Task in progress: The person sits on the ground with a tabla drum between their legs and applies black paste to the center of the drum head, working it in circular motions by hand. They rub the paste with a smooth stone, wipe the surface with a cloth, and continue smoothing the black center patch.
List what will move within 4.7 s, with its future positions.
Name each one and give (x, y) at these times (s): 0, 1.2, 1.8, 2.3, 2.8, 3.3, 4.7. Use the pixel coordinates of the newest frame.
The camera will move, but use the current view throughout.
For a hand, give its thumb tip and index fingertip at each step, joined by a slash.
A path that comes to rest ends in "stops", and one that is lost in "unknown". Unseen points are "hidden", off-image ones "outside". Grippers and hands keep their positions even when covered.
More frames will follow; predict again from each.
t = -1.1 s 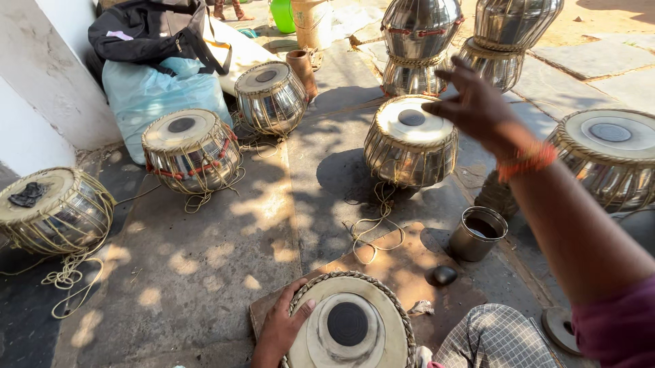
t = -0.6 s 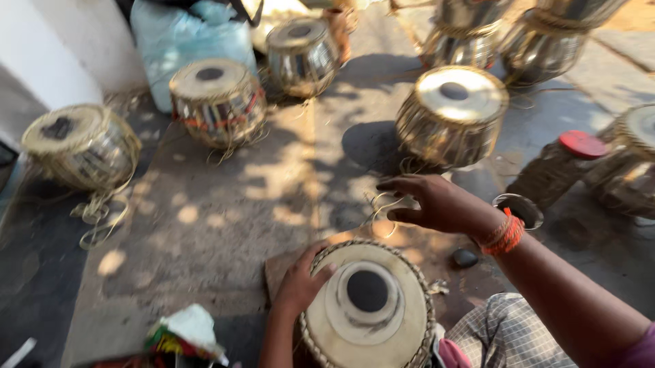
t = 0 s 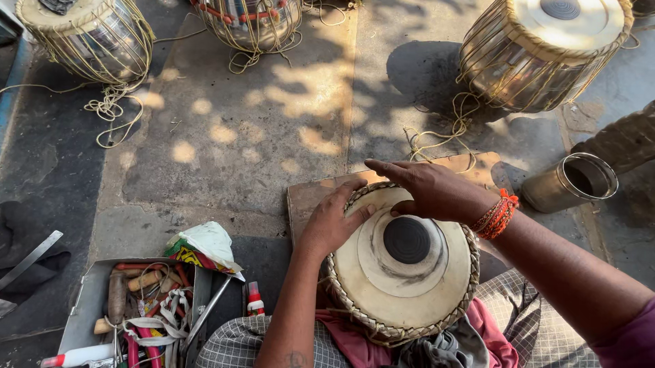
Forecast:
tabla drum with braided rim and black center patch: (402, 261) (398, 261) (390, 249) (398, 254) stops
right hand: (392, 218)/(362, 157) (408, 218)/(384, 163) (426, 238)/(438, 191) (414, 198)/(417, 156) (388, 215)/(364, 154) (390, 218)/(360, 159) (396, 207)/(397, 153)

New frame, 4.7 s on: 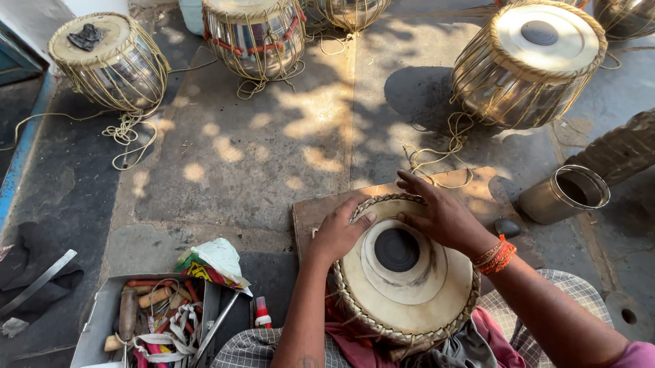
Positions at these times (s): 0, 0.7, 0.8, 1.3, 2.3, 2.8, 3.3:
tabla drum with braided rim and black center patch: (404, 271) (404, 264) (405, 261) (400, 257) (403, 273) (397, 255) (404, 273)
left hand: (372, 212)/(361, 194) (370, 214)/(360, 204) (369, 212)/(357, 205) (350, 212)/(337, 220) (366, 212)/(362, 201) (359, 211)/(356, 201) (366, 210)/(363, 197)
right hand: (398, 219)/(397, 169) (393, 230)/(371, 176) (396, 230)/(379, 177) (410, 225)/(406, 171) (379, 235)/(358, 173) (374, 234)/(354, 175) (381, 229)/(362, 172)

